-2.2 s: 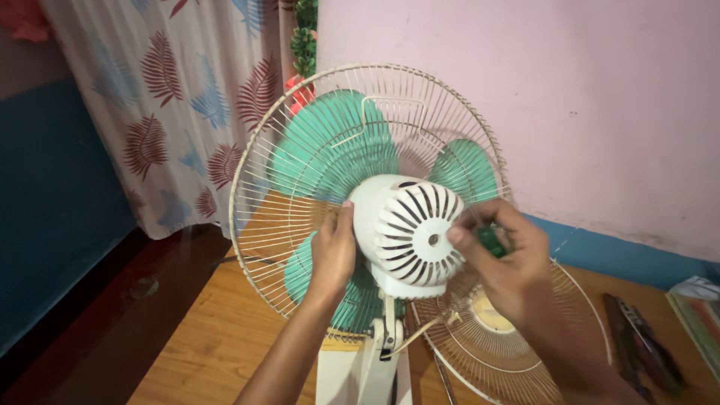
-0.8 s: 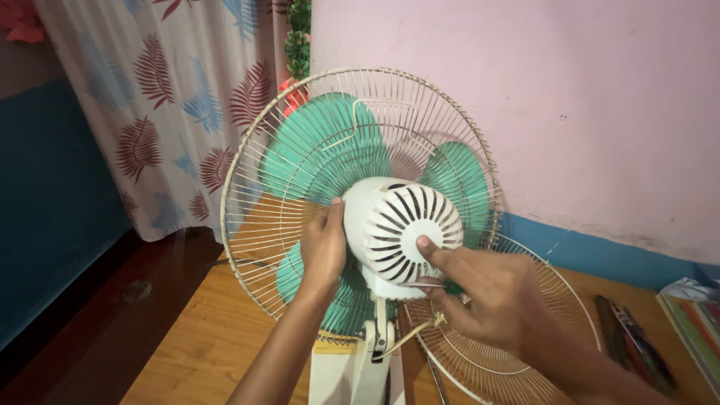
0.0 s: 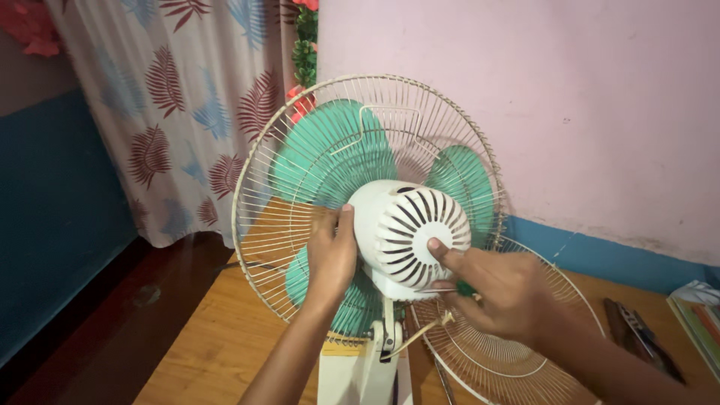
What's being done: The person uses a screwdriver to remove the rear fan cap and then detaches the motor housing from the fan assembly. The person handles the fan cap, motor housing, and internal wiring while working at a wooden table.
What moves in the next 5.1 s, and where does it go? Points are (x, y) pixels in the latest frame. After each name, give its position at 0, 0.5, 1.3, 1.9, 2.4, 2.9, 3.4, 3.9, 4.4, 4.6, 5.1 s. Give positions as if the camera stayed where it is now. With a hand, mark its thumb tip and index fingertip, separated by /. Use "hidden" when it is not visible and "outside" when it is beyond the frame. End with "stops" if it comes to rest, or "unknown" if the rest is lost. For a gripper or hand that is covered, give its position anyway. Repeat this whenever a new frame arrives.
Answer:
white vented motor cover: (411, 235) (411, 235) (409, 229) (409, 232) (419, 242) (353, 305) (319, 343) (413, 299) (492, 283) (585, 362) (625, 381)
green-handled screwdriver: (464, 289) (472, 296) (465, 269) (497, 232) (490, 233) (467, 301) (442, 327) (591, 403) outside outside outside
left hand: (348, 208)/(351, 211) (347, 207)/(349, 214) (350, 203)/(354, 209) (348, 205)/(345, 205) (346, 212)/(348, 207) (309, 266)/(339, 253) (265, 307)/(306, 284) (324, 265)/(369, 245) (407, 229)/(393, 215) (552, 305)/(496, 253) outside/(683, 354)
right hand: (433, 289)/(428, 243) (444, 294)/(443, 247) (445, 275)/(431, 236) (474, 216)/(460, 205) (477, 242)/(466, 222) (449, 286)/(432, 266) (424, 314)/(407, 285) (533, 367)/(535, 343) (591, 353)/(569, 344) (639, 398)/(586, 341) (606, 396)/(595, 374)

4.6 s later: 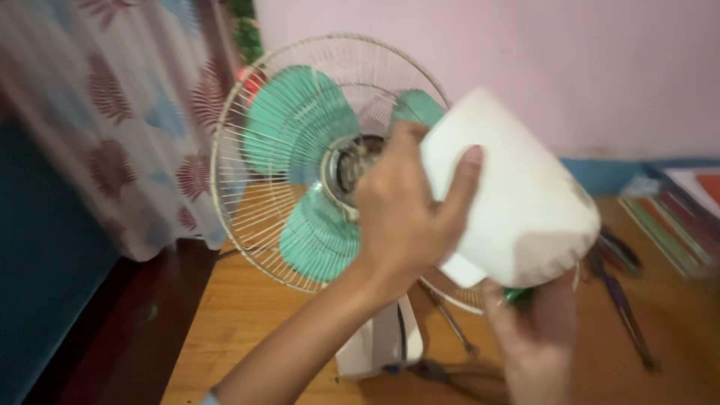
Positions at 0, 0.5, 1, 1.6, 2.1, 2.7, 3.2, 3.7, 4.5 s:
white vented motor cover: (510, 194) (557, 225) (361, 199) (294, 276) (315, 280) (306, 278) stops
green-handled screwdriver: (518, 295) (532, 301) (496, 282) (494, 186) (419, 169) (420, 167) (418, 167) (413, 169) (418, 164)
left hand: (477, 155)/(435, 138) (611, 229)/(591, 189) (266, 152)/(248, 147) (272, 221)/(264, 201) (336, 204)/(324, 143) (338, 206)/(336, 147) stops
right hand: (571, 238)/(528, 210) (562, 266)/(550, 253) (480, 272)/(475, 254) (451, 183)/(449, 174) (381, 158)/(381, 146) (388, 168)/(381, 162) (382, 164)/(378, 153) stops

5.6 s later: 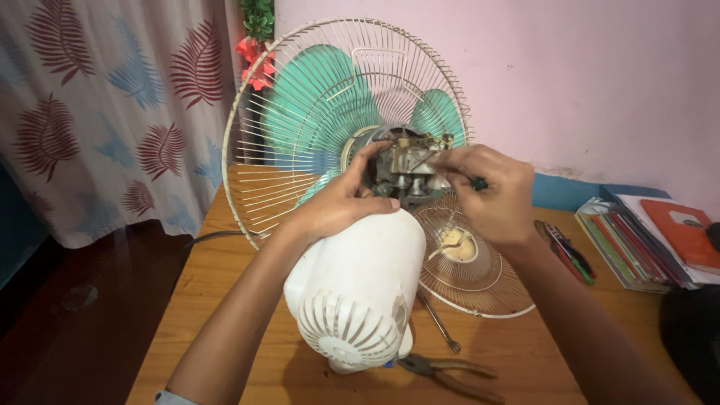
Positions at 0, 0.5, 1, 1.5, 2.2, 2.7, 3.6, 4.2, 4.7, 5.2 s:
white vented motor cover: (358, 285) (358, 286) (356, 286) (355, 286) (355, 285) (354, 286) (352, 287) (350, 287) (348, 286) (356, 266)
green-handled screwdriver: (477, 182) (487, 178) (481, 183) (487, 174) (479, 182) (482, 183) (476, 183) (480, 182) (508, 191) (495, 189)
left hand: (396, 206)/(388, 143) (396, 207)/(386, 143) (396, 207)/(387, 144) (393, 207)/(384, 144) (394, 205)/(383, 142) (394, 207)/(385, 144) (394, 208)/(383, 144) (393, 209)/(383, 145) (386, 209)/(384, 148) (379, 212)/(373, 163)
right hand: (453, 172)/(439, 159) (446, 170)/(446, 156) (450, 168)/(444, 160) (444, 170)/(451, 153) (442, 174)/(441, 162) (439, 174)/(448, 161) (437, 178)/(441, 153) (446, 175)/(444, 164) (466, 185)/(467, 171) (453, 188)/(454, 176)

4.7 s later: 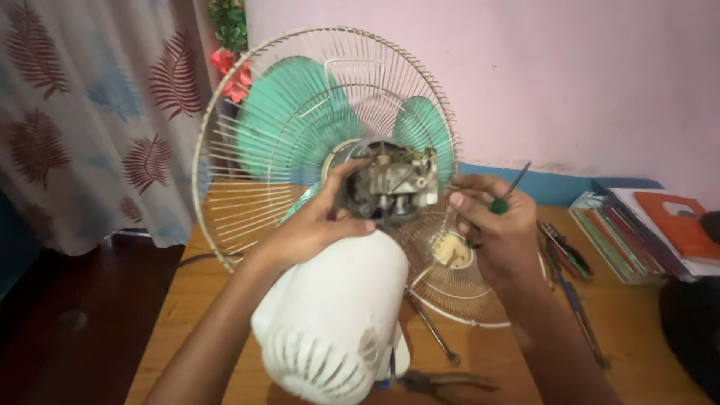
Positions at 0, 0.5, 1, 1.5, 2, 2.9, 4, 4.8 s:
white vented motor cover: (332, 315) (340, 292) (344, 289) (344, 303) (339, 314) (321, 321) stops
green-handled screwdriver: (499, 205) (485, 202) (473, 213) (476, 201) (463, 198) hidden (460, 198) (455, 177)
left hand: (370, 230)/(366, 162) (364, 232)/(356, 177) (367, 233)/(360, 175) (370, 234)/(362, 174) (372, 233)/(358, 167) (371, 240)/(366, 159) stops
right hand: (454, 200)/(455, 184) (441, 202)/(442, 189) (431, 200)/(438, 183) (431, 206)/(433, 195) (422, 197)/(425, 182) (425, 191)/(425, 184) (430, 199)/(424, 187) (424, 188)/(426, 179)

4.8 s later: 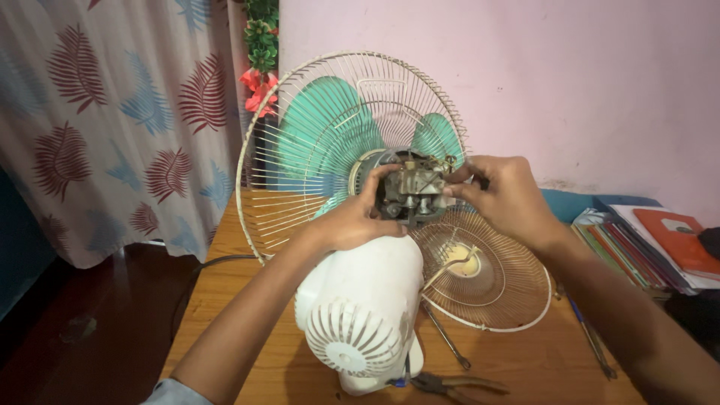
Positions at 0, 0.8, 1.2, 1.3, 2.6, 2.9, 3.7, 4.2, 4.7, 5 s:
green-handled screwdriver: (477, 180) hidden hidden hidden hidden hidden hidden (514, 208) (501, 202) (479, 192)
right hand: (451, 189)/(452, 182) (442, 190)/(454, 182) (439, 186)/(451, 180) (437, 184)/(451, 181) (448, 190)/(453, 186) (447, 190)/(457, 186) (440, 199)/(462, 170) (482, 212)/(484, 198) (480, 203)/(485, 203) (476, 190)/(479, 217)

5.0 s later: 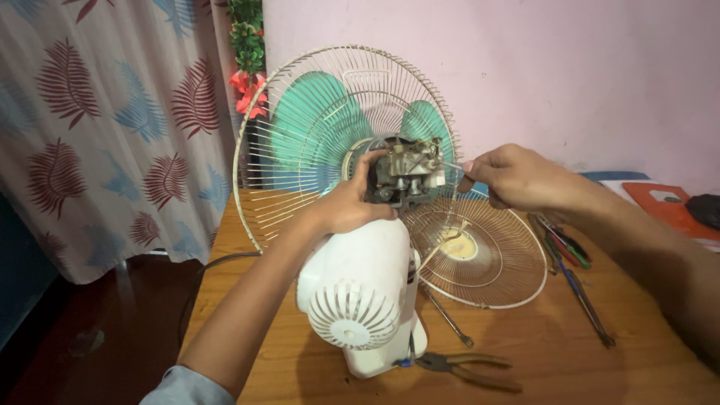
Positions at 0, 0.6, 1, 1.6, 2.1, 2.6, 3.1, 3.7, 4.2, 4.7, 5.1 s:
white vented motor cover: (354, 283) (354, 281) (353, 280) (352, 280) (352, 281) (351, 282) (351, 282) (353, 282) (352, 280) (343, 285) (314, 298)
green-handled screwdriver: (464, 168) (462, 167) (483, 163) (440, 162) (447, 160) (445, 162) (435, 162) (519, 156) (595, 197) (577, 235) (538, 313)
left hand: (391, 217)/(381, 151) (391, 215)/(382, 150) (390, 214)/(383, 150) (391, 215)/(383, 152) (389, 216)/(382, 151) (389, 217)/(382, 150) (389, 215)/(381, 150) (389, 215)/(381, 149) (387, 210)/(378, 148) (385, 214)/(360, 146) (351, 226)/(328, 183)
right hand: (460, 165)/(465, 192) (462, 167)/(465, 195) (457, 172)/(474, 188) (440, 173)/(437, 159) (431, 164)/(443, 161) (427, 174)/(431, 153) (435, 170)/(427, 154) (501, 159)/(493, 168) (594, 198)/(569, 222) (563, 232)/(555, 244) (532, 293)/(531, 297)

